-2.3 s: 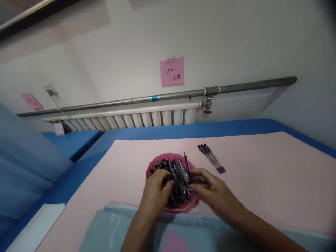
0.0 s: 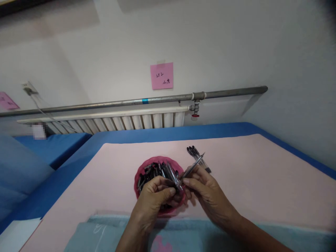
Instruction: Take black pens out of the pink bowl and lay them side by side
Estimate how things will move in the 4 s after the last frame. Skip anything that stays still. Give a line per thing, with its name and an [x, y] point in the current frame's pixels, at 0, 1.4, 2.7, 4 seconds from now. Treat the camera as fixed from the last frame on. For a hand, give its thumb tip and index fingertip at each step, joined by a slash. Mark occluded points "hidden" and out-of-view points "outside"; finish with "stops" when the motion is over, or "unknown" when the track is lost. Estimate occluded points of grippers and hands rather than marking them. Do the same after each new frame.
black pen with clear barrel: [191, 169] [191, 172] [180, 175] [181, 184]
left hand: [177, 188]/[172, 186] [178, 184]/[176, 188] [139, 170]/[140, 169] [148, 181]/[150, 180]
right hand: [183, 179]/[185, 175] [183, 177]/[187, 178] [180, 180]/[178, 177] [180, 184]/[176, 180]

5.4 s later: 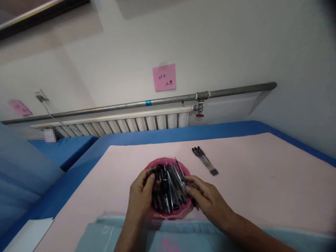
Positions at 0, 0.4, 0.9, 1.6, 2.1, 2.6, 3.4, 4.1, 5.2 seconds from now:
black pen with clear barrel: [186, 183] [186, 184] [179, 200] [178, 201] [181, 200] [184, 193] stops
left hand: [154, 174]/[157, 171] [162, 176]/[160, 174] [153, 172]/[150, 172] [161, 173]/[159, 174] [169, 177]/[169, 178] [156, 172]/[157, 172] [164, 180]/[165, 179] [163, 178]/[166, 180] [161, 181]/[166, 181]
right hand: [186, 185]/[181, 184] [186, 186]/[180, 184] [180, 205]/[172, 200] [179, 205]/[172, 201] [179, 202]/[175, 197] [180, 190]/[176, 187] [180, 186]/[177, 183] stops

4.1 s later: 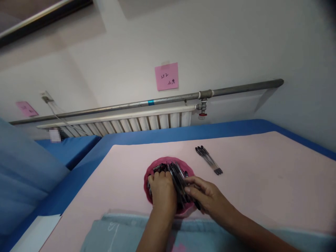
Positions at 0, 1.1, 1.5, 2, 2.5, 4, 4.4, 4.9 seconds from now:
black pen with clear barrel: [189, 191] [190, 192] [185, 189] [183, 190] [184, 193] [184, 188] [187, 183] [188, 181]
left hand: [167, 177]/[170, 179] [165, 180]/[170, 180] [162, 176]/[162, 175] [159, 177]/[159, 174] [163, 175]/[160, 173] [162, 172]/[158, 170] [147, 168]/[146, 167] [155, 173]/[158, 173]
right hand: [185, 186]/[181, 183] [186, 187]/[181, 184] [188, 190]/[180, 189] [188, 192]/[180, 191] [188, 197]/[180, 190] [189, 193]/[184, 195] [189, 185]/[186, 190] [190, 182]/[188, 187]

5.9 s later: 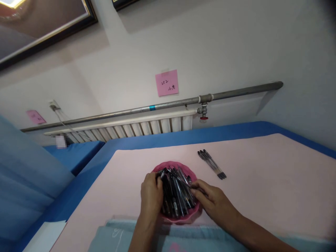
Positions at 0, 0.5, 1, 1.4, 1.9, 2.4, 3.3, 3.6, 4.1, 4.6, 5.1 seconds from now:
black pen with clear barrel: [190, 186] [183, 192] [179, 188] [183, 183] [220, 159] [219, 163] stops
black and clear pen cap: [163, 174] [153, 167] [161, 171] [169, 169] [211, 151] [209, 153] stops
black and clear pen cap: hidden hidden hidden hidden hidden hidden [156, 177] [153, 167] [152, 168] [154, 177] hidden
left hand: [159, 177]/[162, 177] [156, 173]/[154, 173] [166, 175]/[163, 175] [174, 177]/[171, 174] [162, 179]/[160, 176] [147, 174]/[147, 173] [157, 177]/[158, 177] [153, 175]/[149, 175] [151, 174]/[147, 176] [153, 180]/[152, 181] [166, 186]/[165, 185]
right hand: [192, 189]/[190, 192] [188, 198]/[188, 203] [188, 198]/[187, 204] [191, 191]/[190, 198] [227, 164]/[226, 169] [220, 164]/[214, 165] [192, 195]/[186, 198] stops

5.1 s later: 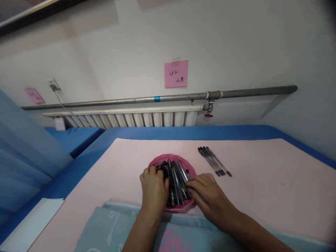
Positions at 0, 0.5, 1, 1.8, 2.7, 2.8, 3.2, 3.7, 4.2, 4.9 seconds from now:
black pen with clear barrel: hidden hidden hidden [182, 174] [179, 182] stops
thin black ink refill: hidden hidden hidden [159, 167] [149, 163] [149, 163] stops
left hand: [165, 177]/[163, 175] [165, 180]/[164, 178] [161, 176]/[162, 181] [165, 172]/[163, 171] [156, 163]/[151, 165] [157, 163]/[152, 165] [158, 163]/[153, 165] [157, 164]/[153, 166] [157, 164]/[153, 166] [159, 164]/[156, 166]
right hand: [191, 187]/[185, 189] [188, 179]/[183, 179] [188, 177]/[182, 176] [187, 177]/[179, 173] [180, 186]/[172, 186] [180, 186]/[172, 186] [180, 187]/[172, 187] [180, 187]/[172, 186] [181, 188]/[171, 188] [181, 186]/[172, 184]

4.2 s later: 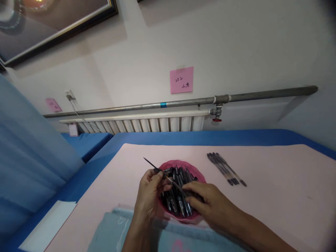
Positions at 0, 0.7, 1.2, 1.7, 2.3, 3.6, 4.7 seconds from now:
black pen with clear barrel: [188, 193] [186, 191] [189, 180] [195, 177] [196, 175] [195, 174] [186, 182]
left hand: [164, 170]/[161, 173] [166, 170]/[163, 173] [169, 172]/[169, 174] [171, 182]/[175, 181] [194, 207]/[198, 207] [172, 168]/[176, 168] [175, 167]/[171, 168]
right hand: [190, 197]/[180, 196] [189, 195]/[180, 192] [191, 182]/[185, 179] [196, 178]/[192, 174] [197, 176]/[194, 173] [195, 176]/[191, 172] [189, 187]/[182, 182]

